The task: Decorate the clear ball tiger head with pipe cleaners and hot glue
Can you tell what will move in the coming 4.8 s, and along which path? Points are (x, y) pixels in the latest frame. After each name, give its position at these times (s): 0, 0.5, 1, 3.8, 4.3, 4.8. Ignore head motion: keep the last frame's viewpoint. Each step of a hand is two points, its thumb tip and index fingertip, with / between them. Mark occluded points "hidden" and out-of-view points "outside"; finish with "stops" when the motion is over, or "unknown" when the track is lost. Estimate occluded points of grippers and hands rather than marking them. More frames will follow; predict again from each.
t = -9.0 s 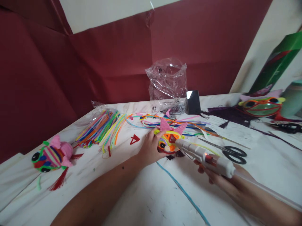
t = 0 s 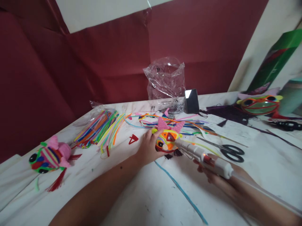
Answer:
orange tiger head ball with pink ears: (167, 141) (166, 140) (166, 140) (161, 126) (168, 125) (176, 109)
white hot glue gun: (204, 157) hidden hidden (267, 149) (256, 147) (256, 147)
left hand: (169, 153)/(162, 131) (168, 152)/(162, 131) (168, 152)/(162, 131) (164, 139)/(148, 118) (169, 146)/(145, 113) (154, 133)/(140, 116)

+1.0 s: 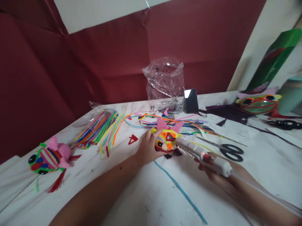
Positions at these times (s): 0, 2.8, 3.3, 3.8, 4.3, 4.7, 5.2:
orange tiger head ball with pink ears: (166, 140) (160, 126) (167, 125) (175, 110) (179, 102) (174, 104) (172, 111)
white hot glue gun: hidden (267, 148) (258, 148) stops
left hand: (168, 152)/(162, 131) (164, 139)/(148, 119) (168, 146)/(145, 113) (154, 133)/(140, 116) (157, 142)/(156, 139) (146, 130)/(145, 136) (149, 132)/(147, 138)

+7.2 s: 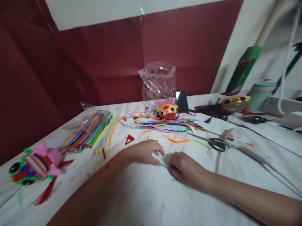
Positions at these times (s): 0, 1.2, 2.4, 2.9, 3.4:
light blue pipe cleaner: (165, 166) (172, 151) (170, 149) (168, 143) (164, 141)
left hand: (160, 165)/(164, 157) (166, 148)/(166, 152) (161, 145)/(160, 147) (151, 138)/(151, 142) (151, 139)/(147, 140)
right hand: (171, 167)/(172, 171) (179, 151)/(177, 155) unknown

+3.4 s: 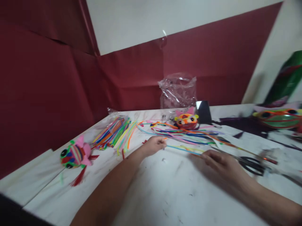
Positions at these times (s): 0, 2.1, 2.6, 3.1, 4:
light blue pipe cleaner: (183, 150) (193, 162) (187, 152) (184, 151) (187, 148)
left hand: (169, 147)/(165, 147) (186, 159)/(188, 163) (174, 146)/(166, 147) (166, 146)/(164, 147) (164, 136)/(160, 144)

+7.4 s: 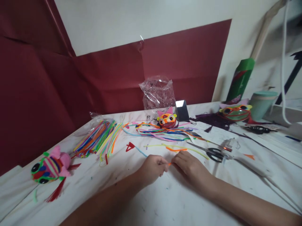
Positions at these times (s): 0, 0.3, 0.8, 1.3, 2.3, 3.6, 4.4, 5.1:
orange tiger head ball with pink ears: (167, 120) (167, 120) (167, 120) (167, 120) (161, 149) (157, 161) (156, 158) (154, 157)
short orange pipe cleaner: (169, 164) (171, 164) (170, 159) (183, 118) hidden (164, 169) (161, 170) (167, 159)
left hand: (170, 166)/(168, 167) (168, 166)/(168, 169) (168, 162)/(166, 160) (157, 131)/(153, 125) (165, 163)/(152, 136) (160, 172)/(149, 150) (160, 174)/(147, 148) (155, 172)/(145, 150)
right hand: (174, 162)/(173, 168) (174, 162)/(174, 170) (176, 159)/(176, 165) (183, 122)/(184, 123) (174, 148)/(179, 150) (168, 170)/(170, 176) (167, 173)/(170, 179) (169, 161)/(173, 168)

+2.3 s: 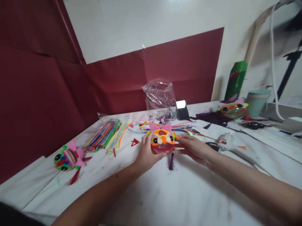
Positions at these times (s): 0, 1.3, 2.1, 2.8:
orange tiger head ball with pink ears: (162, 141) (159, 151) (158, 148) (156, 149)
short orange pipe cleaner: hidden (164, 158) (162, 159) (167, 149)
left hand: (166, 153)/(154, 131) (161, 161)/(152, 143) (161, 162)/(150, 142) (157, 162)/(149, 143)
right hand: (172, 139)/(177, 141) (168, 158)/(170, 163) (167, 160)/(170, 165) (168, 150)/(173, 157)

